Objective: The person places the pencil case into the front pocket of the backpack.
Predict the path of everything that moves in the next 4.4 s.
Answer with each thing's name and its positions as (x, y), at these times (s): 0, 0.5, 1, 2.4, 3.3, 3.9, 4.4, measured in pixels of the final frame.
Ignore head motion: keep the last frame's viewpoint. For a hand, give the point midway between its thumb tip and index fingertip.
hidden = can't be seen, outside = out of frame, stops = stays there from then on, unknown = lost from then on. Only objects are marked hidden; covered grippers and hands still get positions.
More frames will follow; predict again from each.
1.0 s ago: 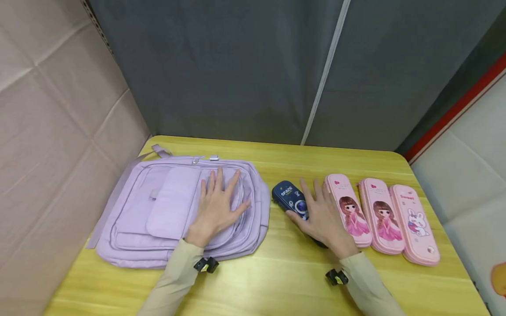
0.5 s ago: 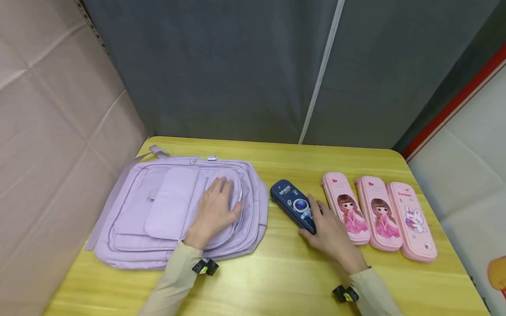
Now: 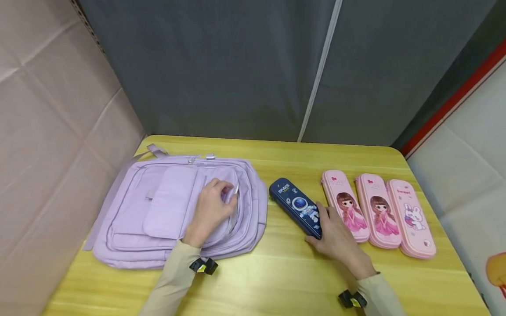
navy astronaut pencil case: (300, 207) (299, 205) (297, 194) (237, 208) (208, 213) (204, 213) (202, 212)
left hand: (233, 193) (227, 189) (220, 183) (193, 171) (180, 170) (171, 171) (178, 171)
right hand: (313, 221) (317, 222) (313, 211) (259, 212) (226, 215) (233, 212) (221, 209)

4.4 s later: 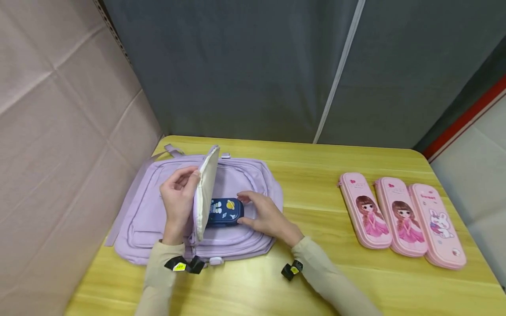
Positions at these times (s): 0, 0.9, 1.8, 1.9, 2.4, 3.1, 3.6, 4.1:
pink princess pencil case: (366, 210) (366, 210) (366, 210) (366, 210) (359, 206) (353, 195) (353, 186) (326, 180)
right hand: (237, 209) (258, 202) (324, 193) (332, 195) (354, 210) (368, 218) (370, 203) (349, 199)

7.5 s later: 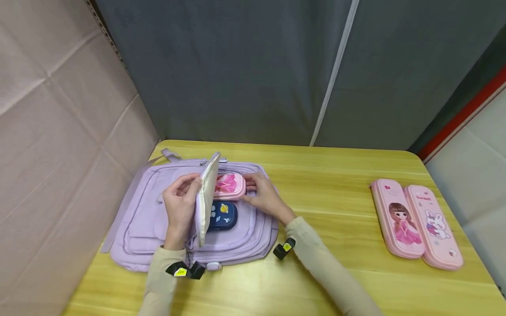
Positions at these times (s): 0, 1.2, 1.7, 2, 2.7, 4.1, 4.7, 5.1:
pink princess pencil case: (398, 217) (398, 217) (398, 217) (398, 217) (398, 217) (385, 207) (348, 185) (316, 184)
right hand: (240, 188) (265, 182) (295, 181) (315, 181) (358, 188) (393, 217) (363, 201) (335, 201)

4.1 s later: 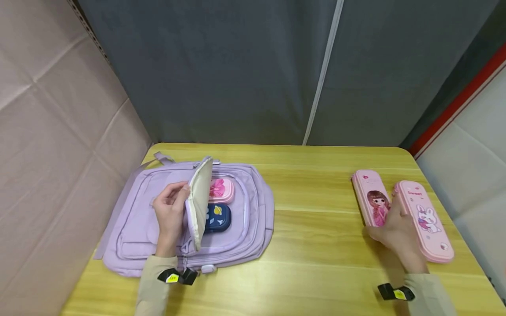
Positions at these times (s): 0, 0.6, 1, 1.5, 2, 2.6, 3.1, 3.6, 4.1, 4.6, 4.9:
pink princess pencil case: (376, 204) (339, 183) (307, 183) (281, 187) (258, 200) (243, 202) (233, 206) (224, 207) (223, 207) stops
left hand: (185, 185) (186, 185) (186, 186) (185, 185) (191, 182) (194, 177) (202, 176) (201, 175) (198, 176) (204, 177) (207, 178)
right hand: (385, 213) (355, 198) (327, 199) (303, 198) (283, 207) (267, 206) (255, 208) (242, 208) (258, 209) (242, 209) (234, 210)

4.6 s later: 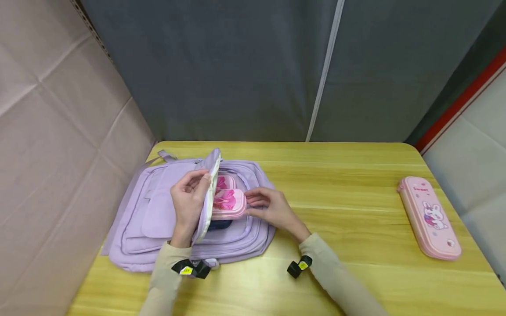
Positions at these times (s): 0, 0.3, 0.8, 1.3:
right hand: (245, 206) (236, 206) (237, 209) (260, 201)

